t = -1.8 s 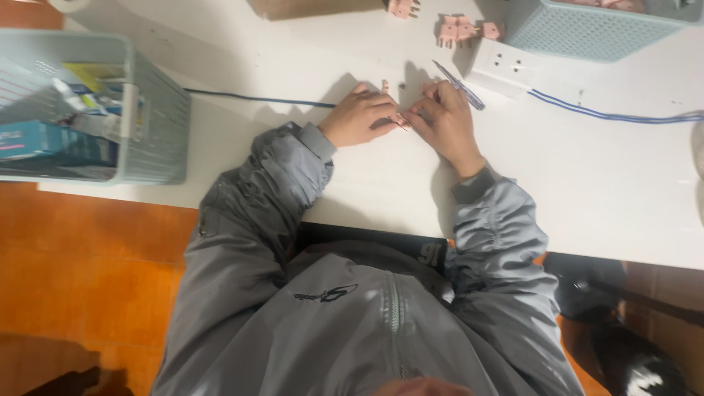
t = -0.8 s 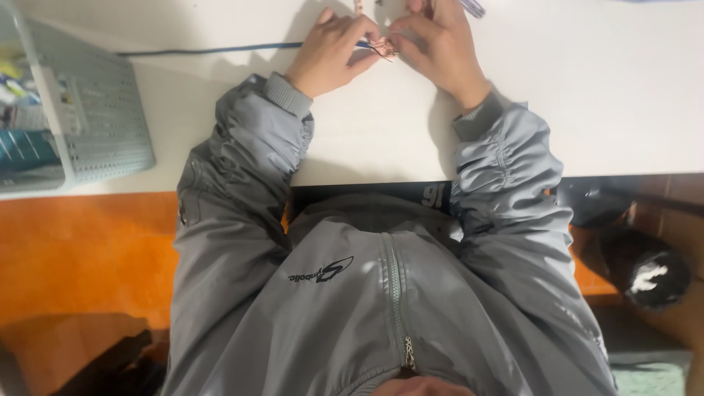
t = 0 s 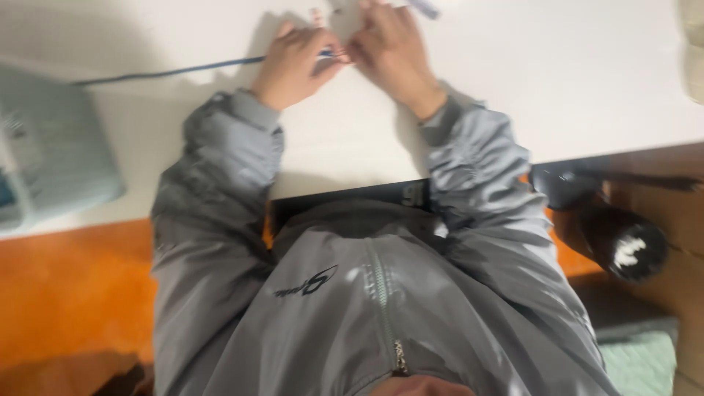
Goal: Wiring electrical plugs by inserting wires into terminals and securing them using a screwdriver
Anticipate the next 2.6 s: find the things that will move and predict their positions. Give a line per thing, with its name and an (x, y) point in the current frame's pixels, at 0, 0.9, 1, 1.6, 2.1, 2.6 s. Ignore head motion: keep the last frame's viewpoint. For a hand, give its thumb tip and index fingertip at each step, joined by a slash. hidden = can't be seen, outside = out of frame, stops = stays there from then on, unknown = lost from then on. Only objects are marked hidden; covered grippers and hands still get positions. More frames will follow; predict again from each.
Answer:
dark blue power cable: (176, 70) (177, 76) (178, 75) (184, 74) (189, 73) (194, 72)
right hand: (346, 47)/(360, 45) (351, 63)/(357, 57) (351, 62)/(357, 57) (358, 59)/(360, 56) (345, 59)/(344, 54) (349, 64)/(348, 57)

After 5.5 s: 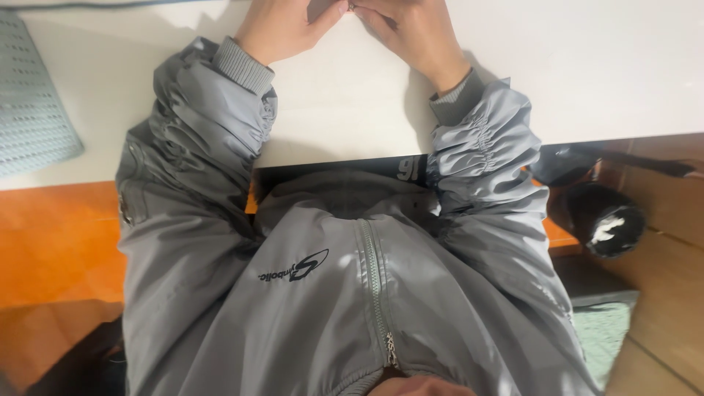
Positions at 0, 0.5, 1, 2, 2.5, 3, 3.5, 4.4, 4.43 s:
dark blue power cable: hidden hidden hidden (142, 4) (126, 6) (130, 9) (147, 9) (130, 7) (132, 7)

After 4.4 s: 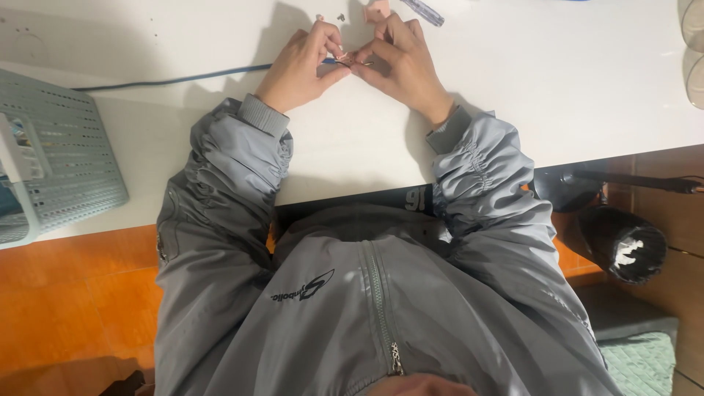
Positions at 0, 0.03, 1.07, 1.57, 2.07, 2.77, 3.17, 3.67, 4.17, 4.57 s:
clear-handled tester screwdriver: (419, 9) (419, 9) hidden hidden (386, 30) (365, 33) (364, 32) (367, 34) (362, 45) (364, 41)
small pink cord clamp: (319, 19) (319, 19) (319, 19) (345, 48) (353, 57) stops
left hand: (346, 72)/(333, 50) (346, 73)/(333, 49) (319, 34)/(309, 8) (349, 54)/(343, 40) (356, 67)/(351, 51) (354, 67)/(341, 59) stops

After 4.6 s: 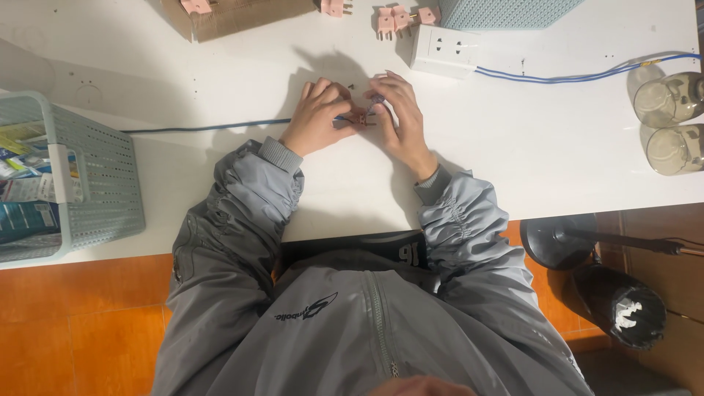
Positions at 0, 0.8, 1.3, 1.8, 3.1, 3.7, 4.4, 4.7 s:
pink two-pin plug body: (359, 119) (357, 119) (357, 119) (357, 119) (362, 102) (325, 55) (338, 69) (342, 76)
pink plug cover: hidden (376, 84) (364, 107) (356, 117) (362, 98) (324, 53) (339, 67) (342, 73)
clear-handled tester screwdriver: (374, 105) (414, 78) (395, 102) (394, 102) (393, 97) (369, 79) (377, 82) (377, 87)
dark blue power cable: (215, 126) (222, 123) (222, 123) (222, 123) (212, 127) (201, 127) (199, 125) (194, 125)
left hand: (361, 127)/(353, 118) (340, 91)/(337, 88) (351, 86)/(352, 88) (352, 84)/(345, 86) (358, 109)/(364, 92) (322, 65)/(320, 58) (340, 81)/(344, 69) (337, 81)/(342, 78)
right hand: (373, 106)/(369, 85) (394, 84)/(406, 69) (369, 114)/(372, 98) (360, 123)/(364, 112) (359, 108)/(369, 92) (347, 82)/(349, 74) (349, 77)/(348, 78) (352, 79)/(349, 82)

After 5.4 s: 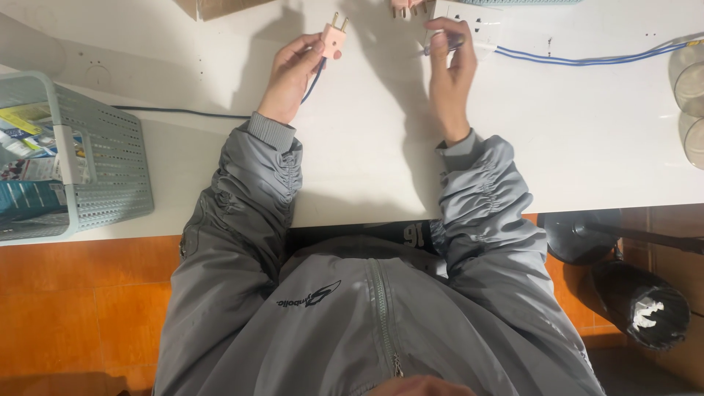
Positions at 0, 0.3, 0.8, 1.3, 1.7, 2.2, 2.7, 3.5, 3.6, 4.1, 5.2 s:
pink two-pin plug body: (332, 41) (328, 38) (333, 43) (338, 44) (345, 47) (346, 47) (347, 50) (351, 54) (351, 53) (350, 52) (346, 48)
pink plug cover: (333, 40) (329, 36) (334, 43) (341, 44) (349, 48) (350, 48) (351, 51) (354, 55) (353, 54) (352, 53) (348, 49)
clear-handled tester screwdriver: (444, 45) (405, 53) (376, 70) (376, 64) (384, 65) (385, 65) (387, 68) stops
dark blue power cable: (192, 112) (191, 113) (191, 111) (193, 113) (203, 113) stops
left hand: (323, 50)/(330, 41) (318, 44)/(323, 40) (324, 48)/(328, 45) (334, 56)/(330, 50) (342, 60)/(337, 55) (342, 60)/(338, 55) (342, 62)/(339, 56) (347, 67)/(342, 57) (348, 66)/(342, 56) (344, 65)/(341, 60) (341, 61)/(336, 58)
right hand: (440, 35)/(429, 27) (398, 59)/(413, 44) (376, 75)/(378, 67) (388, 68)/(384, 61) (383, 70)/(389, 65) (382, 68)/(387, 63) (384, 71)/(386, 64) (386, 63)/(385, 63) (381, 71)/(388, 61) (380, 74)/(387, 60) (382, 77)/(387, 71)

